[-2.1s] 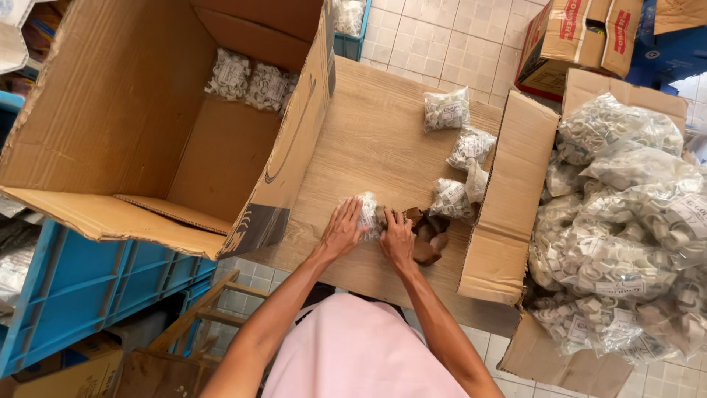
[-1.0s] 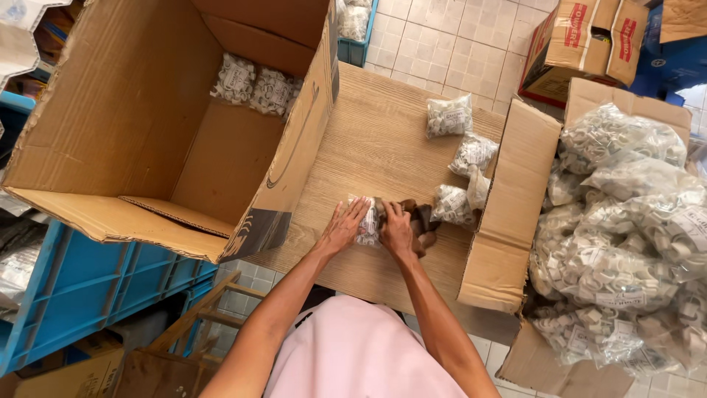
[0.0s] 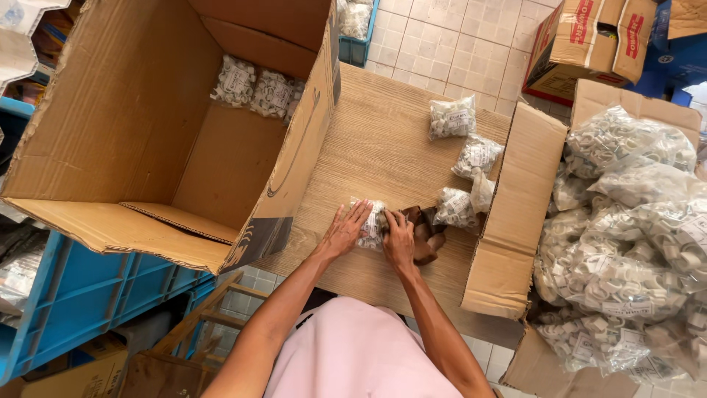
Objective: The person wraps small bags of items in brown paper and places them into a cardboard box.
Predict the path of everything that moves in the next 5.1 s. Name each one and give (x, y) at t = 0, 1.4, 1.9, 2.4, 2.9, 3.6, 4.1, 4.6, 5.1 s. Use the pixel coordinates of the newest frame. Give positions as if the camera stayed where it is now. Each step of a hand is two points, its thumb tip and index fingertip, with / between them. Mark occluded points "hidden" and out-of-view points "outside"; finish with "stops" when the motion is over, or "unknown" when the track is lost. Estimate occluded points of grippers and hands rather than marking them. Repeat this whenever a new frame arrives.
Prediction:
left hand: (367, 235)/(372, 205) (375, 239)/(362, 215) (373, 243)/(362, 218) (385, 232)/(359, 205) (382, 239)/(373, 210) (371, 240)/(380, 218) (369, 251)/(379, 215) stops
right hand: (389, 233)/(385, 211) (380, 232)/(385, 208) (361, 219)/(359, 211) (394, 255)/(392, 230) (380, 240)/(386, 228) (387, 249)/(382, 233) (396, 242)/(405, 217) (384, 239)/(389, 215) (382, 242)/(385, 220)

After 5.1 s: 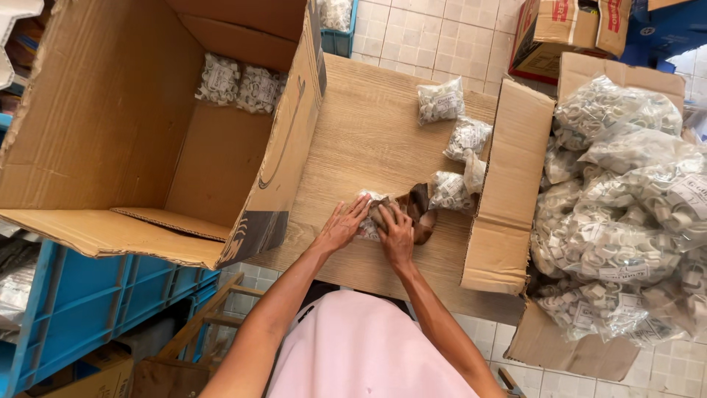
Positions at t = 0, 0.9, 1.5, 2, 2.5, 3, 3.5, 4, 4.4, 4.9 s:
crumpled brown cloth: (410, 214) (409, 221) (417, 215) (410, 219) (411, 213) (422, 215) (421, 231) (415, 223) (419, 222) (413, 219)
left hand: (363, 236)/(373, 204) (359, 234)/(374, 203) (362, 235)/(375, 203) (360, 234)/(375, 202) (360, 229)/(376, 220) (355, 225)/(373, 219) (367, 232)/(377, 210) (362, 227)/(373, 212) (361, 226)/(376, 209) (360, 225)/(370, 218)
right hand: (379, 229)/(379, 207) (374, 245)/(373, 227) (395, 220)/(395, 201) (382, 247)/(373, 227) (385, 221)/(379, 203) (396, 215)/(393, 200) (389, 230)/(391, 206) (384, 225)/(381, 201) (383, 218)/(384, 195) (385, 220)/(376, 201)

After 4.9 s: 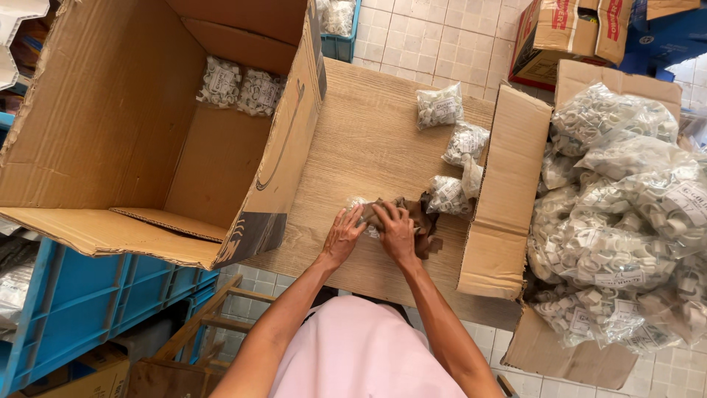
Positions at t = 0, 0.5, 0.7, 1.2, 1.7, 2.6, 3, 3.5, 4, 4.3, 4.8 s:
small clear bag of white clips: (362, 217) (369, 216) (368, 212) (363, 206) (357, 208) (366, 210) (368, 212) (361, 220) (371, 243) (377, 239) (304, 175)
crumpled brown cloth: (410, 224) (421, 230) (422, 232) (404, 225) (401, 213) (407, 219) (419, 230) stops
left hand: (358, 229)/(368, 223) (356, 224)/(371, 219) (361, 222)/(369, 202) (369, 236)/(359, 204) (367, 234)/(361, 207) (367, 234)/(359, 201) (363, 232)/(361, 210) (355, 245)/(357, 215) (367, 228)/(365, 210) (353, 231)/(370, 217) (273, 197)/(299, 188)
right hand: (382, 225)/(373, 206) (392, 236)/(392, 222) (391, 226)/(395, 211) (370, 225)/(367, 208) (371, 221)/(364, 200) (371, 235)/(378, 216) (389, 244)/(384, 223) (358, 216)/(371, 231) (376, 243)/(372, 234) (392, 228)/(378, 224) (328, 194)/(322, 143)

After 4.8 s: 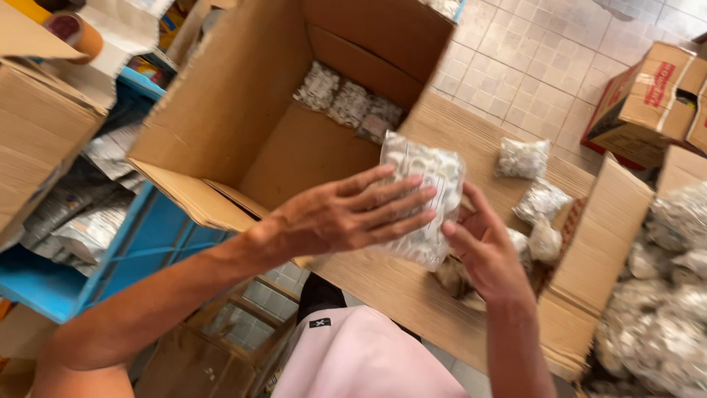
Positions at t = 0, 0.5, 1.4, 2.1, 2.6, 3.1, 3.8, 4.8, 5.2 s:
small clear bag of white clips: (420, 199) (323, 71) (307, 139) (295, 128) stops
crumpled brown cloth: (458, 279) (458, 279) (458, 279) (458, 279) (458, 279) (494, 272) (543, 312) (543, 312) (534, 302)
small clear bag of white clips: (515, 245) (515, 245) (515, 245) (515, 245) (515, 245) (515, 245) (522, 250) (447, 254) (442, 255)
left hand: (394, 215)/(433, 216) (267, 78)/(300, 41) (293, 134)/(301, 117) (310, 97)/(318, 84) (339, 90)/(359, 73) (466, 280)/(484, 271) (451, 268)/(462, 259) (428, 267)/(446, 244) (426, 268)/(439, 249)
right hand: (443, 224)/(446, 173) (313, 59)/(326, 56) (319, 143)/(322, 146) (349, 101)/(352, 95) (408, 108)/(409, 92) (469, 271)/(490, 258) (502, 255)/(539, 249) (452, 264)/(462, 256) (504, 302)/(518, 290)

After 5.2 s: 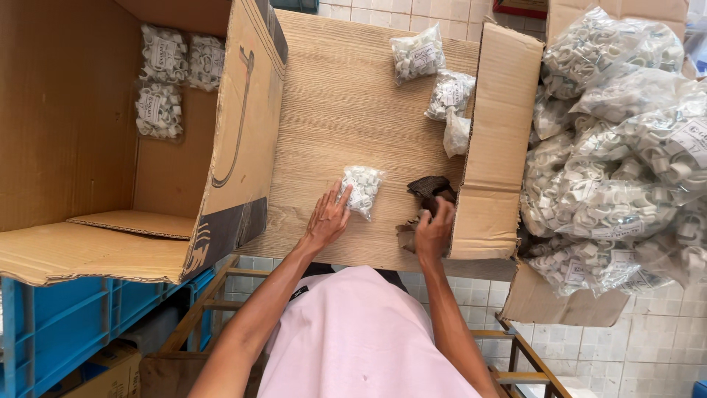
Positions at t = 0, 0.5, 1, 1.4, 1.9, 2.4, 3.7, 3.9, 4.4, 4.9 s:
crumpled brown cloth: (426, 212) (417, 219) (374, 216) (378, 214) (392, 221) (403, 223) (388, 218) (403, 210) (395, 205) (401, 215)
right hand: (430, 212)/(439, 196) (424, 197)/(426, 193) (351, 202)/(350, 186) (358, 198)/(359, 183) (406, 195)/(422, 176) (412, 222)/(416, 203) (356, 204)/(358, 184) (386, 188)/(386, 172) (375, 188)/(376, 175) (379, 194)/(380, 181)

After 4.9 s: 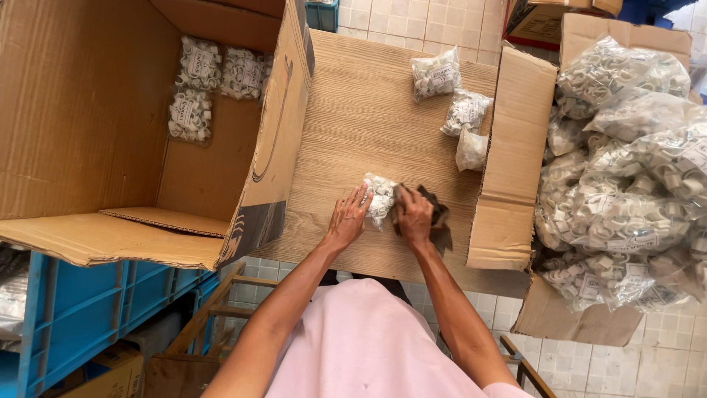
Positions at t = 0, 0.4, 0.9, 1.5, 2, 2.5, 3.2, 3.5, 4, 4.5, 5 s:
left hand: (363, 215)/(371, 196) (379, 221)/(375, 195) (356, 217)/(370, 192) stops
right hand: (396, 201)/(398, 188) (394, 212)/(393, 196) (392, 203)/(389, 190) (384, 194)/(382, 178) (385, 198)/(385, 180) (382, 203)/(379, 186) (394, 200)/(391, 186) (380, 204)/(383, 186) (392, 201)/(389, 183) (396, 216)/(396, 194) (380, 225)/(374, 203)

